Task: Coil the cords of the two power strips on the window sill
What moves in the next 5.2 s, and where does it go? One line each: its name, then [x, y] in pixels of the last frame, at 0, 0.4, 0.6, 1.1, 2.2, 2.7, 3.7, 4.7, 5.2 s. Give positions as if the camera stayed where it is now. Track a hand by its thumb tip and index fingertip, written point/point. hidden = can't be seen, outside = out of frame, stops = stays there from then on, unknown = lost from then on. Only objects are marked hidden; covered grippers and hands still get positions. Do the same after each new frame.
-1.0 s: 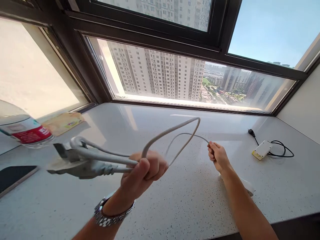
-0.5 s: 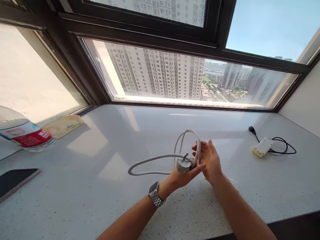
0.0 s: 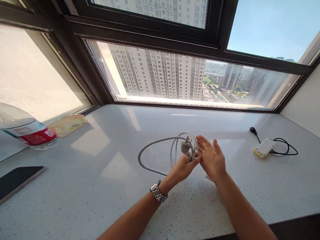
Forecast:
white power strip with grey cord: [196, 157] [201, 183] [189, 206] [177, 227] [183, 182] [171, 190] [166, 186] [247, 130] [246, 132]
left hand: [202, 156]/[199, 163] [189, 143]/[183, 155] [186, 146]/[178, 162] [203, 187]/[188, 197] [175, 137]/[170, 148] [176, 140]/[176, 149] [176, 146]/[179, 142] [190, 159]/[193, 154] [190, 159]/[193, 155]
right hand: [215, 137]/[199, 138] [203, 144]/[201, 140] [193, 155]/[195, 139] [195, 155]/[197, 139] [191, 159]/[199, 139] [185, 158]/[195, 141] [158, 214]/[157, 195] [203, 142]/[202, 135] [225, 133]/[225, 128]

